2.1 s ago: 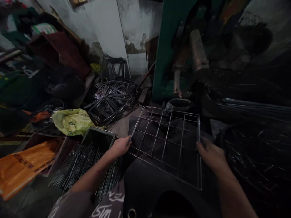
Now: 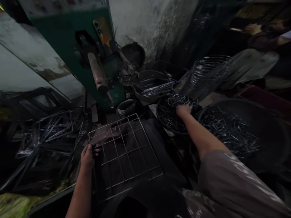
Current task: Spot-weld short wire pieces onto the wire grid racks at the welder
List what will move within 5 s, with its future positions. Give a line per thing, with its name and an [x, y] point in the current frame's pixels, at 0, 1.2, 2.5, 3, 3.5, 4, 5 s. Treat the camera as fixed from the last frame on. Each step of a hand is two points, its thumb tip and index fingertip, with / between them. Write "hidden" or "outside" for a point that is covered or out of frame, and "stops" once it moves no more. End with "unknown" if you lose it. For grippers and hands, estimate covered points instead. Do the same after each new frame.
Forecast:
wire grid rack: [124, 154] [129, 153] [118, 151] [119, 150] [115, 145] [116, 149] [120, 136]
rectangular bent wire piece: hidden [157, 105] [121, 124] [123, 123] [119, 116] [117, 119] [121, 112]
left hand: [94, 145]/[93, 146] [90, 141]/[94, 144] [81, 143]/[90, 143] [79, 143]/[91, 137] [68, 142]/[81, 138] [71, 151]/[83, 149] [84, 133]/[91, 134]
right hand: [178, 108]/[179, 108] [159, 108]/[160, 107] [117, 129]/[122, 124] [121, 128]/[122, 126] [117, 122]/[119, 122] [116, 127]/[117, 124] [119, 116]/[120, 116]

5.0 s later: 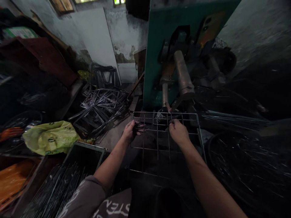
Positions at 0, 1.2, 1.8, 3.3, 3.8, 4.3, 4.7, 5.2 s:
wire grid rack: [164, 143] [175, 148] [176, 148] [162, 147] [175, 163] [179, 164] [177, 162] [177, 161]
rectangular bent wire piece: [175, 120] [176, 122] [177, 121] [171, 124] [176, 130] [184, 132] [180, 130] [179, 130]
left hand: [135, 119]/[138, 123] [148, 117]/[150, 121] [150, 116]/[152, 121] [144, 129]/[148, 135] [145, 131]/[152, 139] [150, 132]/[156, 140] stops
right hand: [172, 124]/[171, 123] [187, 129]/[184, 127] [188, 128]/[185, 127] outside unknown

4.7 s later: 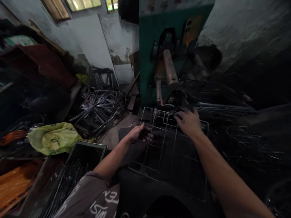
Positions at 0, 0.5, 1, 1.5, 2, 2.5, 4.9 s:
wire grid rack: [170, 147] [170, 146] [171, 140] [172, 137] [172, 133] [167, 135] [159, 132]
rectangular bent wire piece: [171, 119] [171, 120] [170, 115] [170, 111] [170, 108] [166, 111] [154, 108]
short wire piece: [173, 114] [170, 116] [168, 110] [168, 106] [168, 105] [165, 108] hidden
left hand: [144, 123]/[150, 130] [144, 124]/[150, 131] [144, 121]/[151, 127] [145, 118]/[152, 123] [146, 115]/[153, 121] [141, 120]/[148, 124] [132, 121]/[139, 125]
right hand: [176, 115]/[175, 115] [174, 118]/[173, 118] [172, 113]/[172, 114] [173, 109]/[171, 109] [172, 106]/[170, 106] [195, 112]/[198, 109] unknown

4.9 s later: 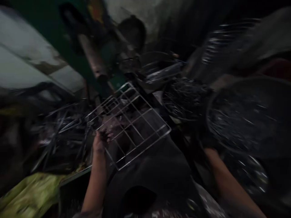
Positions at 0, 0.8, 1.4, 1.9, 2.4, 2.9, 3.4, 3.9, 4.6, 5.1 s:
wire grid rack: [127, 123] [131, 126] [130, 126] [131, 127] [131, 127] [131, 125] [129, 117] [128, 112] [125, 111] [112, 99]
rectangular bent wire piece: [110, 105] [115, 107] [112, 110] [114, 110] [114, 111] [114, 106] [111, 98] [110, 94] [108, 94] [89, 86]
long U-shaped wire piece: hidden hidden [125, 128] [127, 127] [128, 128] [128, 125] [127, 117] [125, 112] [123, 111] [109, 100]
left hand: [97, 130]/[105, 129] [99, 132]/[109, 130] [99, 133]/[109, 129] [100, 133]/[110, 130] [101, 133]/[110, 131] [99, 130]/[109, 128] [96, 120]/[106, 118] [96, 117]/[106, 115] [95, 116]/[105, 114] [83, 108]/[92, 103]

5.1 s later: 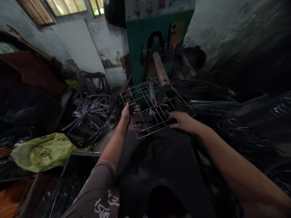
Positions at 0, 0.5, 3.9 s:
wire grid rack: [155, 107] [148, 96] [139, 123]
rectangular bent wire piece: [142, 88] [137, 81] hidden
long U-shaped wire piece: [151, 106] [146, 97] hidden
left hand: [127, 103]/[135, 102] [123, 95]/[129, 94] [122, 134]/[120, 136]
right hand: [170, 125]/[169, 120] [163, 110]/[160, 102] [194, 144]/[193, 147]

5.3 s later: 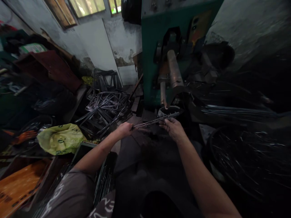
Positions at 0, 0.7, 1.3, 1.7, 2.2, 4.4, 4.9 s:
wire grid rack: [156, 121] [156, 117] [156, 117] [157, 118] [161, 116] [162, 116] [168, 120]
small metal wire piece: [164, 120] [164, 113] [163, 111] [165, 112] [169, 110] hidden hidden
left hand: [136, 129]/[132, 130] [139, 124]/[134, 127] [140, 123]/[136, 126] [143, 122]/[138, 125] [147, 121]/[142, 123] [145, 122]/[142, 125] [149, 125]/[144, 127]
right hand: [164, 119]/[165, 120] [164, 113]/[166, 113] [164, 111]/[166, 112] [167, 110]/[169, 111] [171, 109]/[174, 110] unknown

